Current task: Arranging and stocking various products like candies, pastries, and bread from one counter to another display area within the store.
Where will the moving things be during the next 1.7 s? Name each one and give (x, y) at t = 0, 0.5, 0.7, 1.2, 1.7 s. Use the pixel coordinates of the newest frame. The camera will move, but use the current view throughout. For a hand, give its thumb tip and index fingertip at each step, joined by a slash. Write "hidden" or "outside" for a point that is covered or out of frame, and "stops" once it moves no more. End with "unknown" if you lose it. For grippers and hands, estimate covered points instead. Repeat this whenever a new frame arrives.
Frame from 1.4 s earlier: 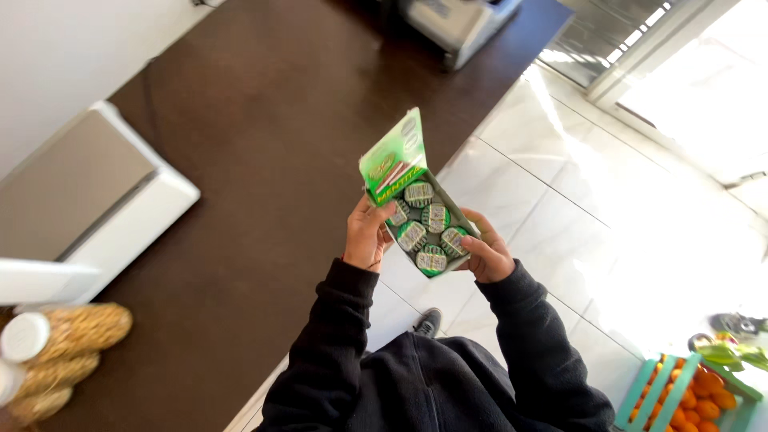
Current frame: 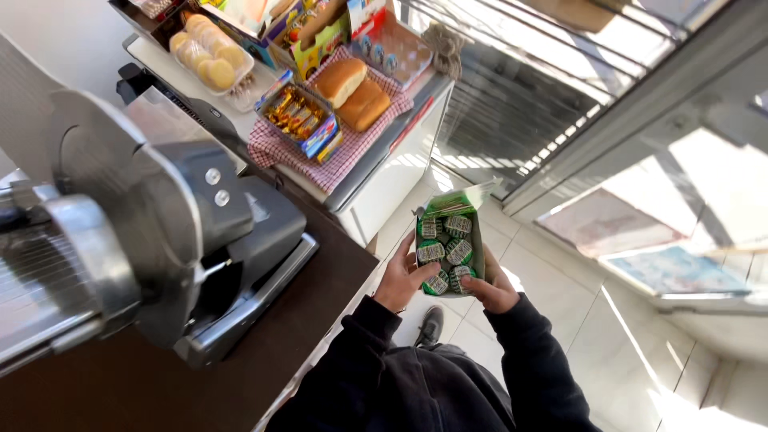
open green box of candy cups: (448, 248) (451, 132) (439, 91) (411, 59) (402, 50)
left hand: (453, 258)/(422, 225) (453, 128)/(422, 121) (437, 90)/(417, 93) (405, 68)/(402, 77) (396, 60)/(393, 65)
right hand: (455, 275)/(465, 225) (466, 133)/(463, 142) (460, 91)/(459, 97) (425, 46)/(426, 51) (418, 40)/(414, 40)

